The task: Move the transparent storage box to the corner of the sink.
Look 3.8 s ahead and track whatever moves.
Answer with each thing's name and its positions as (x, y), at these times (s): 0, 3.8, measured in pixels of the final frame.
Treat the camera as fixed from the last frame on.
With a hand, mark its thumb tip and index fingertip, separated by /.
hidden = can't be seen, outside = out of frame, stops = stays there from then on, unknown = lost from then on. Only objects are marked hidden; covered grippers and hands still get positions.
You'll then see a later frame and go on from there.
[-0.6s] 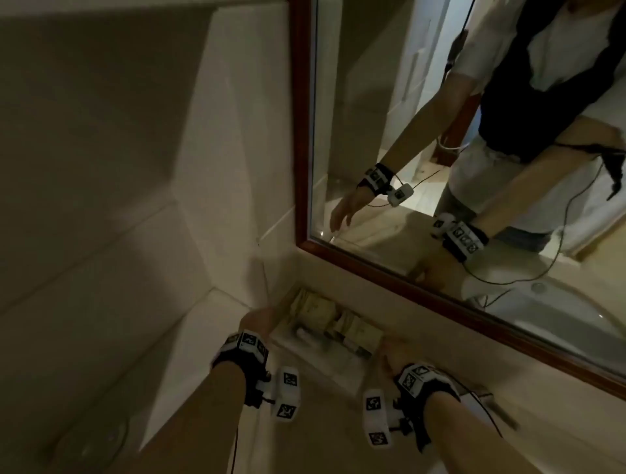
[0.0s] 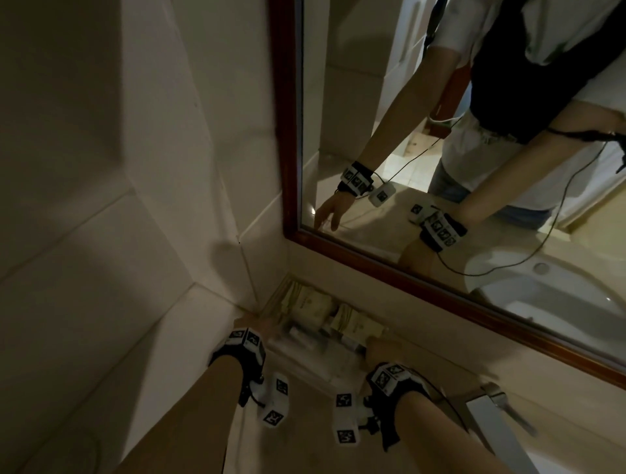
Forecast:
transparent storage box with toiletries: (321, 334) (193, 394)
left hand: (276, 319)/(262, 320) (147, 421)/(137, 425)
right hand: (366, 352)/(370, 346) (273, 356)/(275, 346)

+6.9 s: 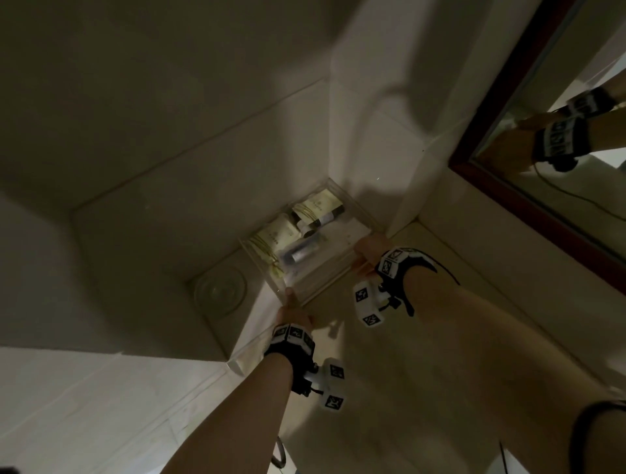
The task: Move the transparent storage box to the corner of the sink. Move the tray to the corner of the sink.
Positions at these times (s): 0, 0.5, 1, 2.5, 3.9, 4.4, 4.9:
right hand: (356, 248)/(356, 252) (404, 287)/(404, 292) (523, 413)/(509, 411) unknown

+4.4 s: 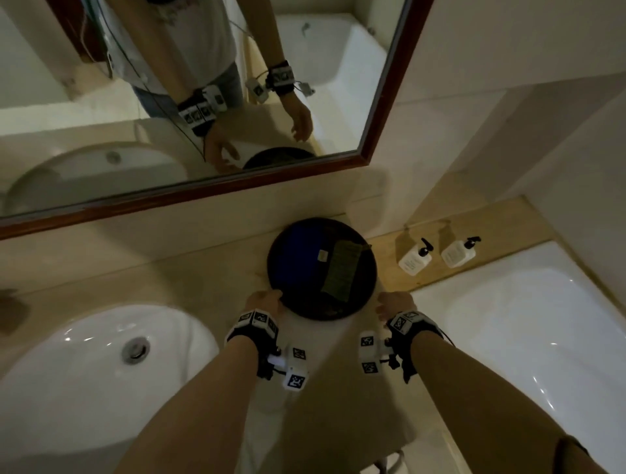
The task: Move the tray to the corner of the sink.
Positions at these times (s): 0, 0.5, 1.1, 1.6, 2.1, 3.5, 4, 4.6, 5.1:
round dark tray with blue cloth: (322, 269) (323, 268) (321, 273) (320, 286) (278, 395) outside outside outside outside
grey-green striped rag: (342, 270) (342, 269) (341, 273) (344, 283) (301, 372) outside outside outside outside

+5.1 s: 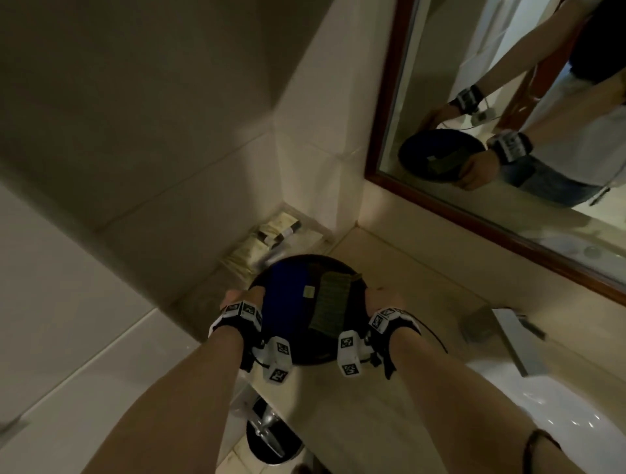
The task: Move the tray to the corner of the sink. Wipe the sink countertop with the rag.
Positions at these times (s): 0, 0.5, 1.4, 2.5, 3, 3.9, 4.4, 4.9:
round dark tray with blue cloth: (307, 308) (293, 256) (284, 255) (284, 254) (284, 254) (284, 254) hidden hidden
grey-green striped rag: (331, 302) (312, 252) (300, 253) (327, 255) (354, 316) outside outside outside
left hand: (263, 293)/(260, 303) (255, 247)/(249, 253) (265, 240)/(258, 232) (328, 251)/(324, 245) (349, 308)/(341, 297) outside outside outside
right hand: (370, 302)/(370, 310) (335, 248)/(341, 250) (335, 242)/(335, 246) (350, 251)/(349, 226) (369, 317)/(378, 317) outside outside outside

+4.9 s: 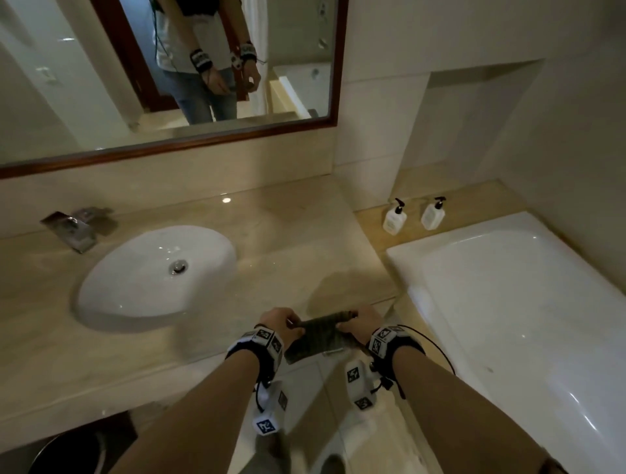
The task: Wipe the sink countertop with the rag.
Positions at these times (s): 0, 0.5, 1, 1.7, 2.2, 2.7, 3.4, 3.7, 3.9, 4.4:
grey-green striped rag: (321, 335) (328, 297) (347, 282) (361, 275) (360, 283) (353, 274) (350, 255) (344, 259) (335, 250) (321, 227)
left hand: (303, 327)/(298, 323) (305, 292)/(301, 286) (339, 292)/(331, 281) (349, 279)/(344, 277) (342, 277)/(340, 276) (329, 264)/(327, 261) (345, 242)/(341, 236) (363, 258)/(349, 244) (355, 251)/(341, 236) (338, 228)/(328, 213)
right hand: (333, 325)/(347, 323) (344, 282)/(355, 278) (354, 273)/(357, 272) (372, 264)/(363, 258) (370, 268)/(366, 268) (363, 254)/(366, 255) (357, 239)/(361, 241) (364, 236)/(365, 239) (364, 234)/(364, 230) (353, 232)/(360, 219)

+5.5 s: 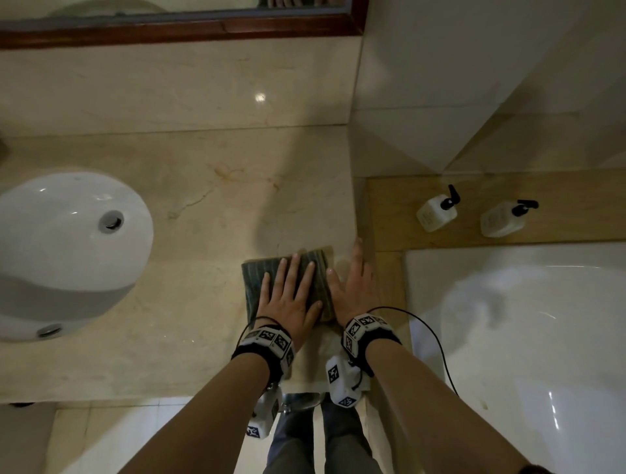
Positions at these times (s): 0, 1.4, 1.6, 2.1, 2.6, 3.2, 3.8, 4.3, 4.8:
grey-green striped rag: (288, 289) (286, 280) (286, 267) (289, 214) (289, 212) (290, 233) (300, 195) (300, 196) (304, 215)
left hand: (320, 300)/(309, 263) (318, 292)/(307, 256) (320, 277)/(306, 242) (319, 222)/(308, 189) (320, 221)/(309, 190) (320, 246)/(312, 211) (329, 208)/(322, 175) (329, 206)/(323, 174) (331, 229)/(327, 194)
right hand: (331, 268)/(361, 239) (366, 250)/(359, 263) (371, 240)/(356, 260) (366, 246)/(354, 259) (367, 244)/(353, 264) (365, 240)/(348, 264) (370, 251)/(352, 265) (369, 247)/(353, 266) (366, 246)/(349, 260)

